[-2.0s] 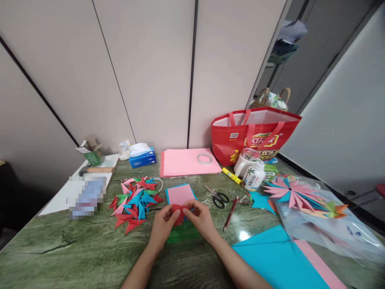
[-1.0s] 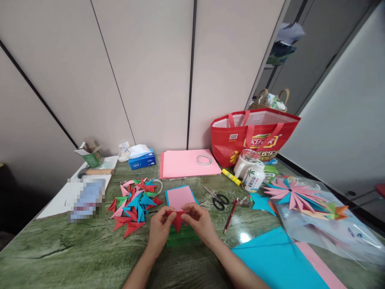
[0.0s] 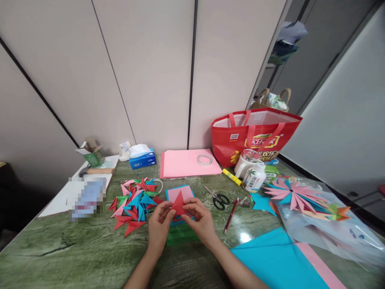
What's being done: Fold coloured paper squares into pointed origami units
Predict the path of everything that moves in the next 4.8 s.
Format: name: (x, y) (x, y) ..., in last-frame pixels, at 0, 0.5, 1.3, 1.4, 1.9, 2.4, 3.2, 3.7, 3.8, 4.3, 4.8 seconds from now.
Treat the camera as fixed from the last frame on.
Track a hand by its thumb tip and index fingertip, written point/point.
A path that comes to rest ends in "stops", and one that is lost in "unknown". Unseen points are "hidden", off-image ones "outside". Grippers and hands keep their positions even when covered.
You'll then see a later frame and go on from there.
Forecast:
red origami paper piece: (179, 205) (178, 205) (180, 209) (181, 209) (183, 208) (184, 208) (180, 211) (177, 210) (177, 211) (177, 209) (177, 216)
left hand: (175, 210)/(172, 205) (178, 213)/(175, 215) (181, 214)/(174, 211) (180, 214)/(174, 211) (180, 215)/(176, 216) (181, 216)/(178, 217) (185, 219)/(181, 221) (181, 215)/(178, 218) (182, 216)/(178, 220) (183, 215)/(180, 214) (182, 215)/(179, 212)

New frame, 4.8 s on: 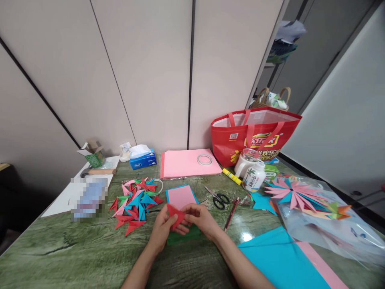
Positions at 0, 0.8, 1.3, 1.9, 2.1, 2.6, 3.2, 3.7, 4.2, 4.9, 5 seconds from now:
red origami paper piece: (176, 215) (178, 221) (177, 220) (177, 216) (182, 218) (181, 221) (178, 211) (178, 209) (181, 212) stops
left hand: (181, 214)/(178, 211) (179, 219)/(177, 219) (181, 216)/(179, 217) (180, 214)/(178, 223) (181, 216)/(180, 226) (182, 217)/(181, 226) (178, 212)/(177, 221) stops
right hand: (183, 217)/(181, 214) (182, 214)/(185, 224) (181, 215)/(186, 225) (181, 214)/(183, 222) (182, 210)/(180, 221) (182, 213)/(186, 222) (184, 208)/(184, 215) (180, 214)/(183, 215) stops

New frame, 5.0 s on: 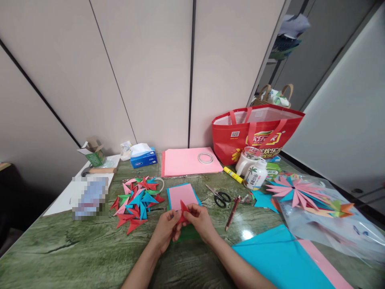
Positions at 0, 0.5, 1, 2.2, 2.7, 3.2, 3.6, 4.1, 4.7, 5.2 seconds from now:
left hand: (182, 211)/(180, 222) (183, 213)/(183, 222) (183, 212)/(180, 221) (183, 215)/(183, 215) (182, 212)/(182, 212) (181, 212)/(181, 210) (181, 212)/(183, 214) (178, 212)/(180, 215) (180, 213)/(176, 212) (180, 215)/(178, 215)
right hand: (182, 212)/(184, 216) (183, 210)/(185, 214) (184, 210)/(186, 212) (185, 209)/(185, 210) (186, 210)/(181, 208) (183, 214)/(181, 205) (182, 214)/(181, 209) (182, 215)/(182, 210) (182, 214)/(182, 211) (182, 215)/(180, 216)

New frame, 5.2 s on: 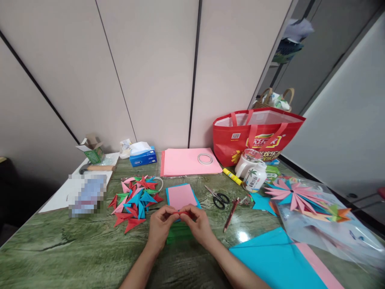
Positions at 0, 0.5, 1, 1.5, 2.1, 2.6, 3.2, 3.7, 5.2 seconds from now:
red origami paper piece: (180, 212) (182, 210) (182, 211) (181, 213) (167, 200) (146, 187) hidden hidden hidden
small pink paper square: (182, 196) (182, 196) (182, 196) (182, 196) (181, 197) (179, 204) (180, 200) (178, 213) (176, 218)
left hand: (179, 216)/(177, 216) (178, 212)/(176, 211) (182, 214)/(183, 215) (183, 215)/(183, 220) (169, 204)/(168, 203) (149, 198)/(143, 188) (171, 207)/(168, 199) (180, 214)/(179, 205) (173, 210)/(172, 204)
right hand: (180, 216)/(179, 217) (181, 214)/(181, 210) (182, 214)/(183, 213) (183, 212)/(185, 214) (186, 209)/(184, 203) (183, 217)/(179, 210) (190, 210)/(187, 208) (185, 212)/(185, 210) (179, 217)/(178, 214)

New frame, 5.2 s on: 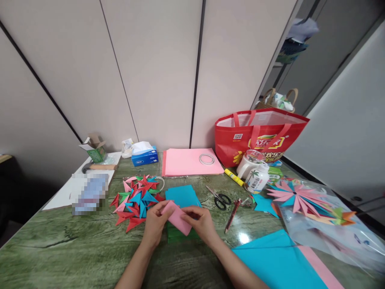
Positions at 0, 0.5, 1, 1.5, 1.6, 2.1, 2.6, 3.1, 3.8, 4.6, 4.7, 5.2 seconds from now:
small pink paper square: (177, 218) (178, 218) (177, 214) (178, 217) (179, 217) (181, 213) (183, 214) (183, 215) (185, 215) (184, 208) (184, 208) (181, 205)
left hand: (174, 209)/(174, 203) (175, 208)/(175, 207) (172, 205)/(172, 204) (174, 207)/(174, 206) (174, 209)/(175, 207) (185, 217)/(183, 209) (182, 215)/(180, 210) (179, 214)/(178, 212) (179, 214)/(178, 197) (179, 214)/(181, 205) (178, 214)/(181, 204) (177, 212)/(176, 201)
right hand: (181, 216)/(179, 213) (182, 215)/(181, 210) (184, 213)/(182, 209) (183, 213)/(182, 214) (183, 212)/(182, 215) (187, 209)/(186, 214) (188, 209)/(187, 213) (187, 209)/(187, 214) (188, 209)/(188, 213) (185, 217)/(188, 204) (185, 216)/(188, 205) (189, 212)/(189, 204)

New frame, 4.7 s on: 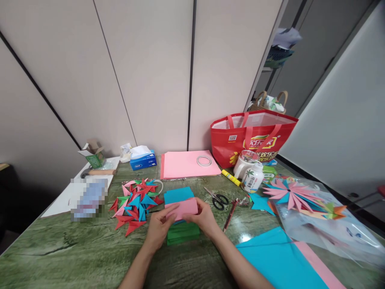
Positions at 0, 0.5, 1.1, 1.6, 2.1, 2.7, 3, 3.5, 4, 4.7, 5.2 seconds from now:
left hand: (177, 215)/(179, 205) (175, 213)/(175, 202) (177, 214)/(177, 203) (174, 211)/(173, 200) (178, 216)/(178, 204) (181, 214)/(180, 205) (181, 214)/(180, 205) (177, 213)/(177, 212) (178, 213)/(179, 212) (177, 214)/(182, 215) (177, 212)/(180, 207)
right hand: (183, 216)/(186, 206) (187, 212)/(187, 205) (184, 215)/(184, 209) (189, 207)/(186, 207) (188, 209)/(185, 205) (182, 216)/(186, 218) (178, 224)/(182, 205) (184, 210)/(182, 201) (187, 207)/(192, 218) (185, 221)/(184, 218) (186, 210)/(185, 209)

